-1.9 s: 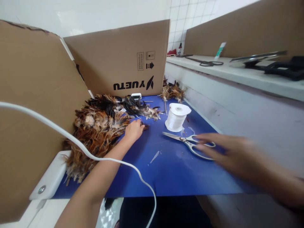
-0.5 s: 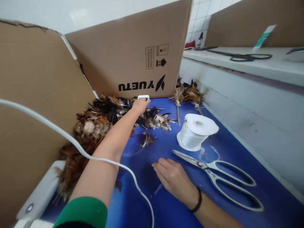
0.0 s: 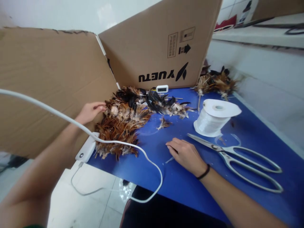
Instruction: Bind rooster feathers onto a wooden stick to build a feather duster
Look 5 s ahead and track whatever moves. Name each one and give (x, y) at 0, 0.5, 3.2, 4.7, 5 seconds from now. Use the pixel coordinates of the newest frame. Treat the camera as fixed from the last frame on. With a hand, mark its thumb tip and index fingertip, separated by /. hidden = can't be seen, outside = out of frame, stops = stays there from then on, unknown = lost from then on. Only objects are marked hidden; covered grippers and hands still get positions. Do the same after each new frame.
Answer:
left hand: (103, 107)/(106, 105) (96, 132)/(97, 131) unknown

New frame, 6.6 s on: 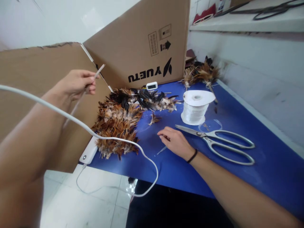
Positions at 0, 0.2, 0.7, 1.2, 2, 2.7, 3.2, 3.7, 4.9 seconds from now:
thin wooden stick: hidden (118, 109) (141, 102) (144, 110) (149, 109) (139, 103) (134, 102) (131, 100) (142, 95)
right hand: (162, 136)/(158, 136) (160, 135)/(157, 133) (172, 122)/(167, 119) (178, 120)/(176, 119) (158, 136)/(159, 141) (163, 134)/(162, 133) (159, 110)/(156, 110) (155, 106)/(154, 107) (133, 111)/(132, 109)

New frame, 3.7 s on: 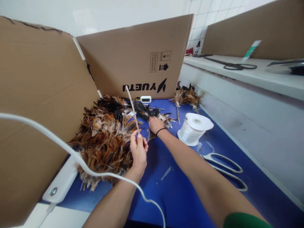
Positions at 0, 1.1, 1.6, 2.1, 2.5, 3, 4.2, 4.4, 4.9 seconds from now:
thin wooden stick: (134, 114) (147, 111) (145, 110) (146, 111) (148, 111) (144, 114) (134, 117) (134, 117) (150, 130)
bunch of long black feathers: (143, 111) (143, 111) (143, 111) (143, 111) (143, 111) (140, 111) (146, 81) (147, 83) (156, 85)
left hand: (141, 134)/(141, 131) (144, 139)/(145, 133) (143, 139)/(143, 133) (143, 138)/(144, 133) (145, 139)/(145, 134) (144, 138)/(145, 134) (139, 133)/(139, 132) (139, 132)/(139, 128) (151, 135)/(152, 133)
right hand: (152, 121)/(150, 122) (128, 123)/(127, 122) unknown

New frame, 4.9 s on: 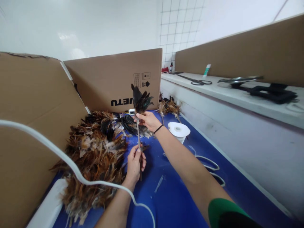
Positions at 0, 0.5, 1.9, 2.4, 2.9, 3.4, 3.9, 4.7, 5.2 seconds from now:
thin wooden stick: (139, 142) (136, 133) (113, 140) (111, 129) hidden hidden hidden hidden hidden
bunch of long black feathers: (141, 101) (151, 85) (134, 120) (146, 123) (142, 132) (154, 133) (159, 135) (162, 139) (168, 138)
left hand: (141, 148)/(142, 145) (140, 148)/(141, 147) (129, 146)/(126, 148) (118, 143)/(118, 137) (75, 165)/(70, 166) (146, 142)/(144, 142) (150, 147)/(149, 151) (153, 150)/(150, 146) (156, 153)/(152, 148)
right hand: (136, 115)/(136, 115) (140, 103)/(141, 104) (141, 125)/(141, 125) (145, 131)/(148, 131) (144, 144)/(143, 141) (146, 140)/(148, 142) (152, 149)/(152, 153) (155, 144)/(158, 149) (154, 147)/(156, 150)

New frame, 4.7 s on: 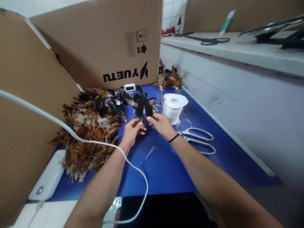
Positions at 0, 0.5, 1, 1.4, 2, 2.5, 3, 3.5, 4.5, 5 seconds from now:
bunch of long black feathers: (144, 105) (150, 103) (154, 104) (154, 105) (161, 104) (148, 101) (140, 99) (139, 99) (123, 97) (125, 97)
short black feather tuft: hidden hidden hidden hidden (136, 117) (132, 115) (132, 115) (135, 116) (139, 117) (140, 101)
left hand: (144, 123)/(143, 120) (147, 126)/(144, 122) (148, 125)/(147, 124) (146, 124)/(145, 124) (134, 124)/(130, 117) (142, 122)/(144, 129) (139, 121)/(142, 124) (141, 123)/(143, 123) (132, 119)/(132, 120) (133, 119)/(133, 120)
right hand: (147, 118)/(150, 122) (145, 120)/(148, 123) (146, 120)/(149, 122) (144, 120)/(148, 124) (148, 119)/(148, 121) (139, 117)/(143, 123) (136, 115)/(140, 116) (136, 116)/(141, 116) (146, 120)/(144, 118) (139, 113)/(140, 114)

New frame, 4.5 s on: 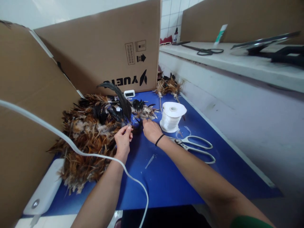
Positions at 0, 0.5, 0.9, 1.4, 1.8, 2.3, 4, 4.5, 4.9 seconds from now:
bunch of long black feathers: (123, 105) (125, 105) (134, 108) stops
short black feather tuft: (139, 125) (140, 110) hidden hidden hidden hidden hidden hidden hidden
brown and black feather duster: (173, 87) (173, 87) (173, 87) (173, 87) (172, 86) (180, 78) (179, 85) (174, 92) (174, 92)
left hand: (132, 127)/(132, 127) (133, 127)/(133, 128) (135, 128)/(136, 128) (136, 129)/(136, 130) (137, 129)/(138, 132) (138, 130)/(139, 133) (138, 129)/(138, 131) stops
right hand: (146, 128)/(144, 125) (139, 121)/(140, 122) (137, 125)/(136, 124) (177, 84)/(174, 82) (176, 101)/(177, 99) (181, 97)/(182, 94) (182, 93)/(185, 85) (201, 80)/(199, 78) (136, 130)/(137, 131)

